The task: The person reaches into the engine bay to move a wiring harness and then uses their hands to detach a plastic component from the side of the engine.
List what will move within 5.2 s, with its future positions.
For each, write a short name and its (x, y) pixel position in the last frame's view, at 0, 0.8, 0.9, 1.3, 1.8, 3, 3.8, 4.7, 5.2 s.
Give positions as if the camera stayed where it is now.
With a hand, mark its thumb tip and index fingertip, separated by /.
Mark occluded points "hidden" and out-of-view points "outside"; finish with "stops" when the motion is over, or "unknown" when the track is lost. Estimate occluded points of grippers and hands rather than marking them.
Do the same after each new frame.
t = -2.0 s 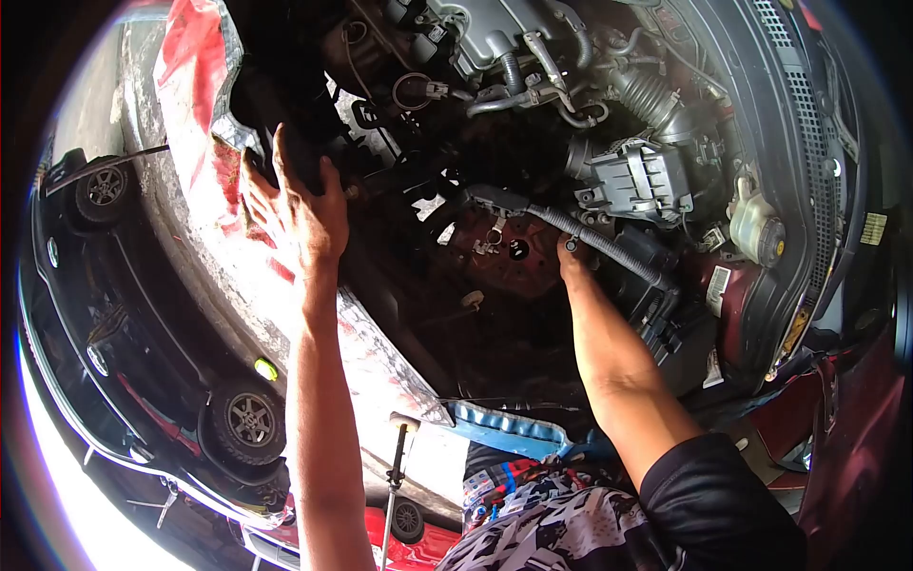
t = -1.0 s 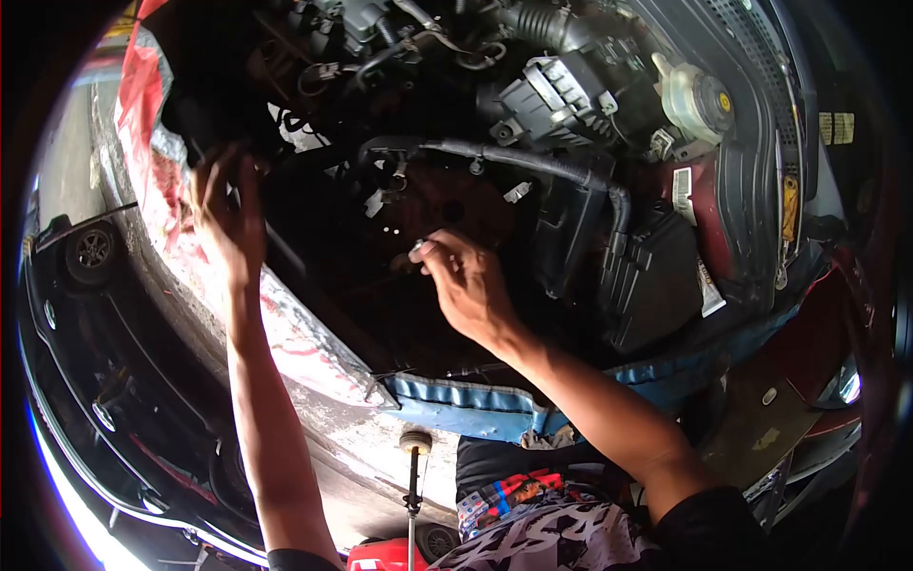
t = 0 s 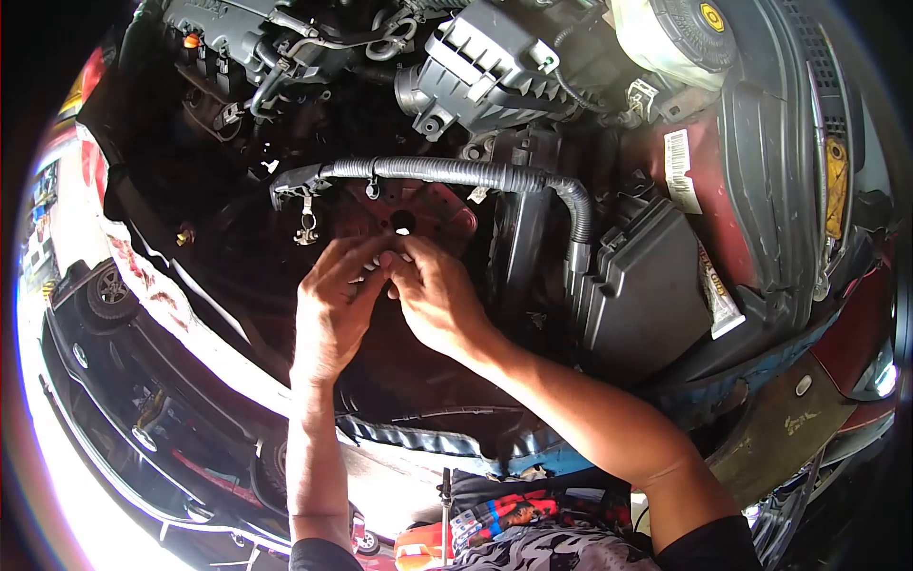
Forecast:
left hand: (388, 268)/(388, 237) (430, 154)/(428, 149) (434, 165)/(428, 162) (437, 168)/(432, 167) (438, 170)/(434, 169) (441, 170)/(439, 162) (434, 160)/(434, 151) stops
right hand: (386, 258)/(387, 258) (434, 231)/(425, 234) (432, 235)/(423, 238) (420, 239)/(417, 242) (419, 235)/(415, 240) (438, 177)/(450, 185) (477, 171)/(488, 177) (476, 171)/(485, 173) (472, 169)/(480, 169)

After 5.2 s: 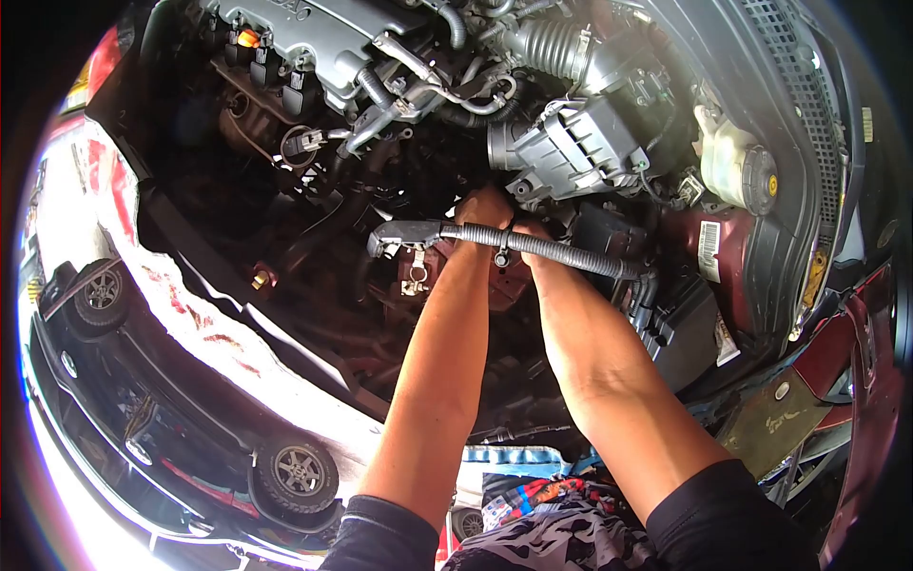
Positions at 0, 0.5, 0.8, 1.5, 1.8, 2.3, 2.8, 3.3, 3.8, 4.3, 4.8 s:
right hand: (519, 210)/(523, 209) (501, 213)/(494, 209) (502, 220)/(495, 217) (510, 224)/(501, 218) (511, 228)/(503, 222) (508, 221)/(500, 216) stops

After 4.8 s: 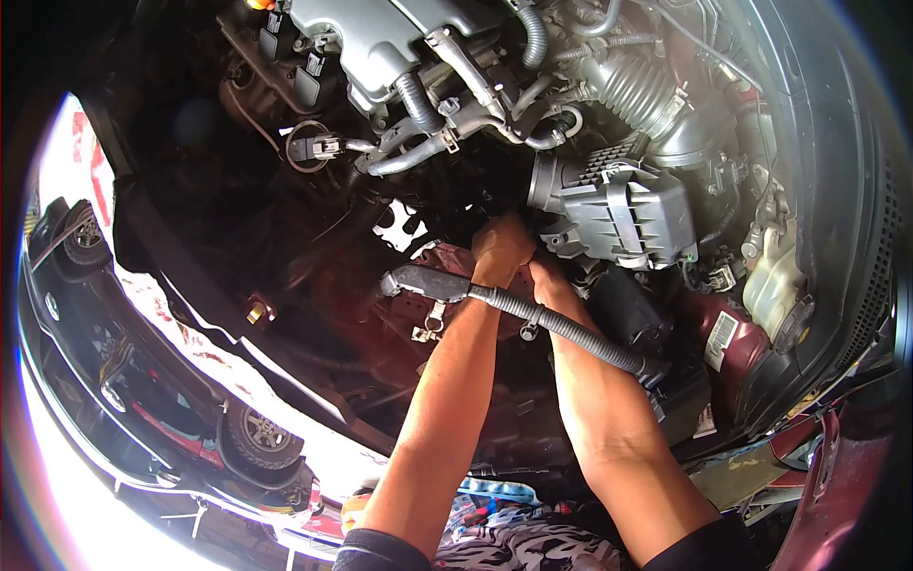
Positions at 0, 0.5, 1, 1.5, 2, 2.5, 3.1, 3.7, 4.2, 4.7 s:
right hand: (524, 242)/(519, 232) (525, 241)/(522, 232) (524, 244)/(520, 234) (528, 245)/(525, 239) (532, 262)/(523, 243) (525, 252)/(518, 244) stops

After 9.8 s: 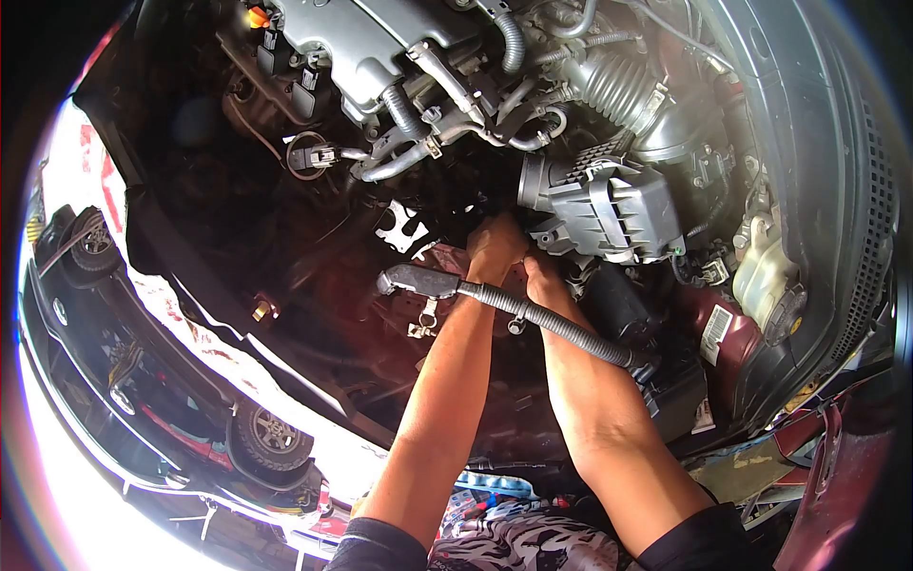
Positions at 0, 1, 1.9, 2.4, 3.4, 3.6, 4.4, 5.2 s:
metal T-handle socket wrench: hidden hidden hidden (850, 343) (839, 327) (833, 393) (509, 413) (517, 333)
left hand: (517, 238)/(511, 221) (517, 237)/(512, 223) (363, 394)/(337, 371) (350, 403)/(339, 382) (350, 404)/(341, 391) (366, 441)/(355, 433) (538, 464)/(567, 412) (536, 329)/(552, 326)
right hand: (521, 247)/(514, 235) (515, 245)/(519, 230) (517, 240)/(522, 230) (516, 270)/(529, 259) (805, 410)/(813, 401) (792, 468)/(794, 453) (669, 412)/(687, 391) (644, 349)/(662, 329)

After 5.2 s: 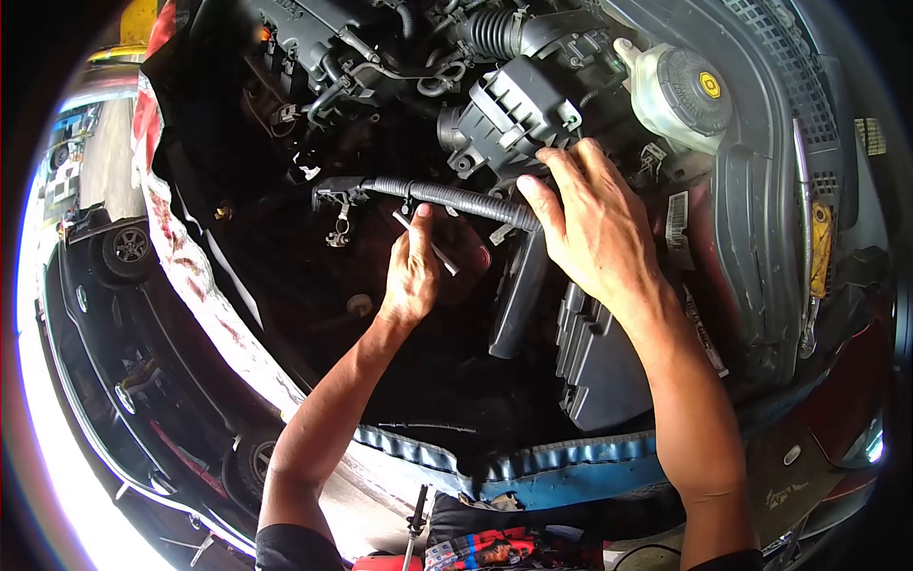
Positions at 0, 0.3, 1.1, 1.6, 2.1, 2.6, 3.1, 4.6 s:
metal T-handle socket wrench: (425, 240) (441, 254) (455, 232) (450, 226) (447, 221) (467, 224) (475, 224) hidden
left hand: (423, 205)/(460, 228) (435, 219)/(473, 238) (461, 218)/(465, 218) (464, 228)/(455, 208) (443, 231)/(434, 183) (472, 231)/(466, 177) (481, 261)/(492, 233) (458, 254)/(484, 224)
right hand: (530, 185)/(552, 166) (512, 229)/(514, 192) (509, 229)/(516, 202) (509, 228)/(516, 201) (509, 226)/(516, 203) (510, 226)/(512, 201) (511, 226)/(510, 197) (503, 230)/(504, 197)

